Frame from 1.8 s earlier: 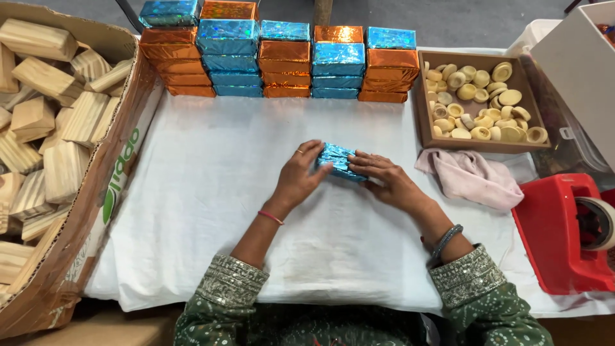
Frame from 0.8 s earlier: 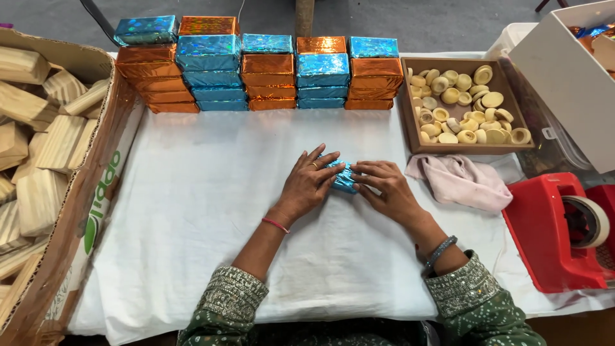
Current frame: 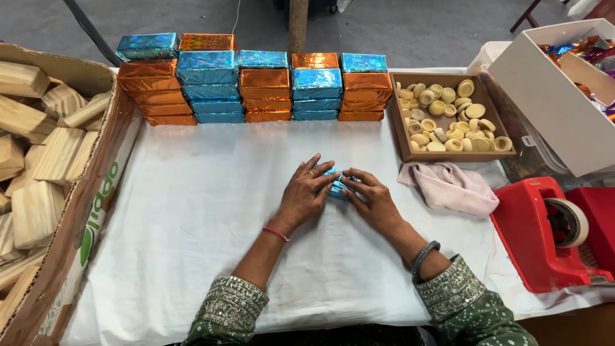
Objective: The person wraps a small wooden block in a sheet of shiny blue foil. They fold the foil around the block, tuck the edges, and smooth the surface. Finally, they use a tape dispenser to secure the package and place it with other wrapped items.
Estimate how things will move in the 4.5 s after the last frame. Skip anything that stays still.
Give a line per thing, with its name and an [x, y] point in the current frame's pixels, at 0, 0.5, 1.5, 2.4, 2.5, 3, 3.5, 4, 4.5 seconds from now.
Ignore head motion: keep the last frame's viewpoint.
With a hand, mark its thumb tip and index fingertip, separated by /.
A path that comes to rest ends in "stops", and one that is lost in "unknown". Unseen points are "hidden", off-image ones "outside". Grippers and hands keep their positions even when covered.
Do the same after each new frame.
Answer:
left hand: [331, 186]/[340, 176] [290, 168]/[295, 158] [335, 186]/[335, 163] [342, 190]/[342, 166] [342, 190]/[343, 167] [342, 190]/[339, 167] [340, 185]/[338, 164] [329, 180]/[328, 160] [336, 185]/[341, 170]
right hand: [344, 194]/[341, 179] [344, 196]/[338, 179] [345, 196]/[340, 179] [347, 184]/[344, 177] [354, 178]/[352, 170] [341, 198]/[340, 159] [344, 183]/[341, 172] [347, 182]/[343, 174] [349, 183]/[346, 171]

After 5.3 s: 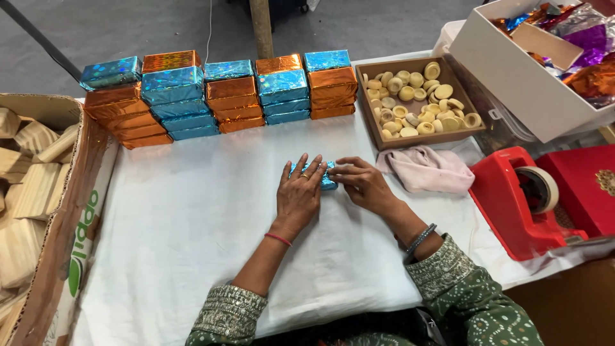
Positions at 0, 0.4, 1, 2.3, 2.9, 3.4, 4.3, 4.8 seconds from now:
strip of clear tape: hidden hidden [572, 234] [572, 228] [581, 268] [477, 228] [334, 171] [330, 174]
right hand: [347, 179]/[331, 173] [392, 218]/[383, 210] [582, 238]/[582, 235] [588, 235]/[580, 240] [596, 271]/[592, 273] [575, 271]/[575, 273] [333, 172]/[343, 177] [331, 172]/[343, 175]

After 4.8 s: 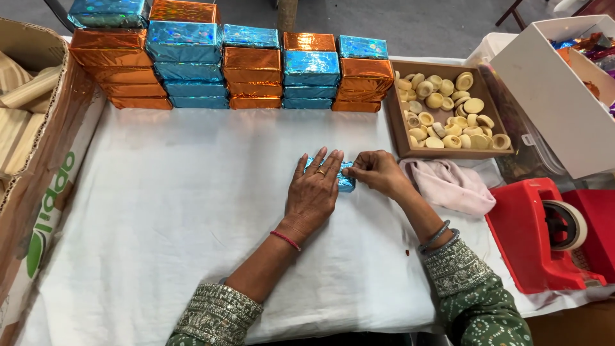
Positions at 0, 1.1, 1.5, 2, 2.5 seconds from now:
left hand: [335, 183]/[342, 158] [336, 183]/[346, 161] [335, 180]/[343, 156] [294, 151]/[292, 149] [273, 142]/[288, 142]
right hand: [346, 171]/[357, 175] [353, 179]/[358, 178] [367, 166]/[367, 167] [349, 170]/[350, 180] [361, 173]/[355, 168]

